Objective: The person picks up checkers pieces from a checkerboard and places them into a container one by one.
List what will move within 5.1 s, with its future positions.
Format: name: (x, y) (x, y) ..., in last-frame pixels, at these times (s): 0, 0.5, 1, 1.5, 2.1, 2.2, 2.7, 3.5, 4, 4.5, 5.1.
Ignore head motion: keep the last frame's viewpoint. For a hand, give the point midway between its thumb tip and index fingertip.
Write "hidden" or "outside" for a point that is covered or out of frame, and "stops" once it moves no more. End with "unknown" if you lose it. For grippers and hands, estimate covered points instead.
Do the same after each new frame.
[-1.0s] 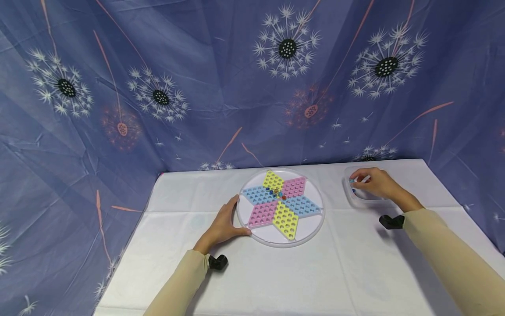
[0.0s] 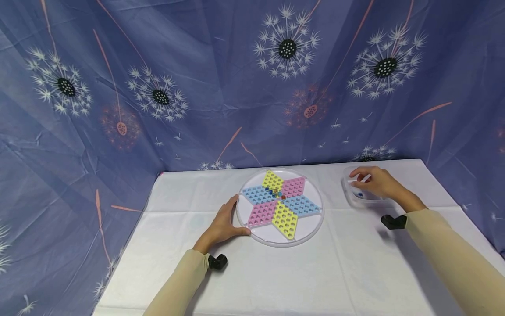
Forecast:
right hand: (356, 181) (353, 176) (340, 169) (325, 165) (310, 170) (307, 170) (292, 181) (285, 194) (289, 199) stops

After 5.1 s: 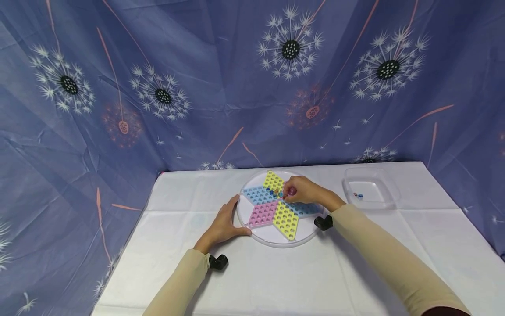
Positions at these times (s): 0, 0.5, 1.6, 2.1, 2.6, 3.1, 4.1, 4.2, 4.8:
red marble: (284, 198) (285, 191) (285, 178) (302, 175) (331, 171) (352, 171) (357, 177) (356, 180) (354, 187)
right hand: (291, 200) (291, 192) (291, 180) (306, 178) (335, 174) (356, 174) (363, 179) (362, 182) (360, 189)

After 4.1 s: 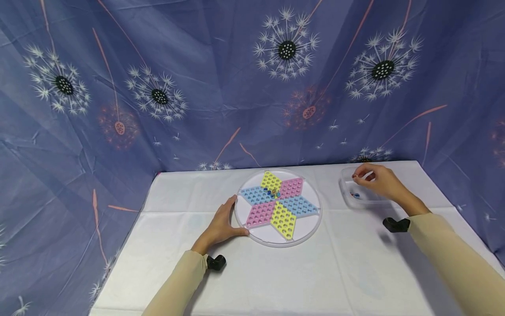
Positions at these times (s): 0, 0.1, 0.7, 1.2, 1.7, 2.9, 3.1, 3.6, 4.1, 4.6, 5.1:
red marble: (353, 176) (353, 179) (351, 187) (350, 187) hidden hidden hidden hidden hidden (356, 187) (356, 187)
right hand: (359, 179) (358, 181) (356, 189) (356, 190) (355, 185) (352, 180) (348, 179) (342, 180) (323, 181) (298, 184) (284, 189)

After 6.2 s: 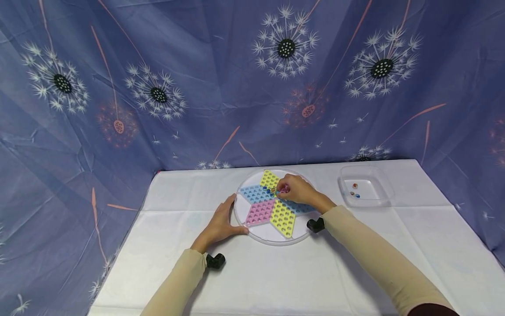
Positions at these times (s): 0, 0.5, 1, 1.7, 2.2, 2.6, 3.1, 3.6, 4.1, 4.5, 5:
light blue marble: (278, 192) (278, 192) (278, 192) (279, 184) (279, 183) (284, 181) (309, 172) (336, 168) (348, 168) (350, 174) (349, 180)
right hand: (282, 195) (281, 195) (282, 195) (283, 185) (283, 184) (289, 182) (314, 174) (341, 169) (354, 170) (355, 175) (353, 182)

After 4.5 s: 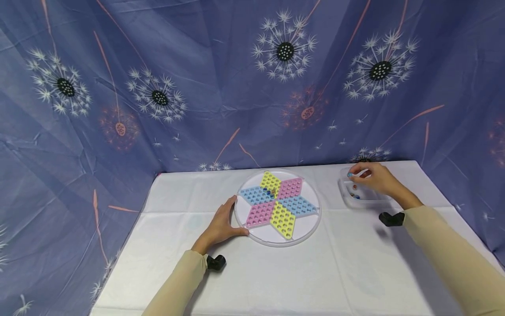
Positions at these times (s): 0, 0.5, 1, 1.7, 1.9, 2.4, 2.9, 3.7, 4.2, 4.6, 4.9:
light blue marble: (350, 175) (348, 181) (348, 183) (350, 191) stops
right hand: (355, 176) (353, 183) (353, 184) (353, 181) (353, 181) (348, 173) (339, 170) (307, 169) (289, 172) (281, 179) (277, 185)

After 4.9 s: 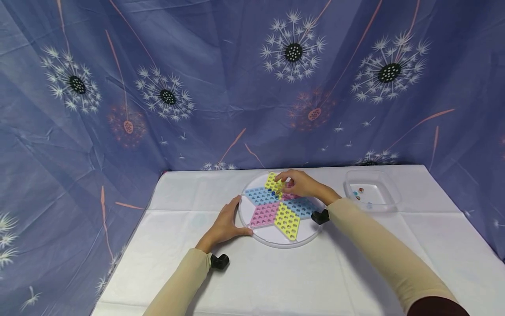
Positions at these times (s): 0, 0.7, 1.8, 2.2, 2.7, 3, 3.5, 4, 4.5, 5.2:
yellow marble: (278, 193) (277, 193) (278, 193) (279, 188) (280, 178) (281, 177) (289, 176) (311, 171) (337, 169) (352, 170)
right hand: (282, 186) (282, 194) (283, 194) (284, 188) (285, 180) (286, 178) (294, 177) (317, 173) (342, 171) (357, 171)

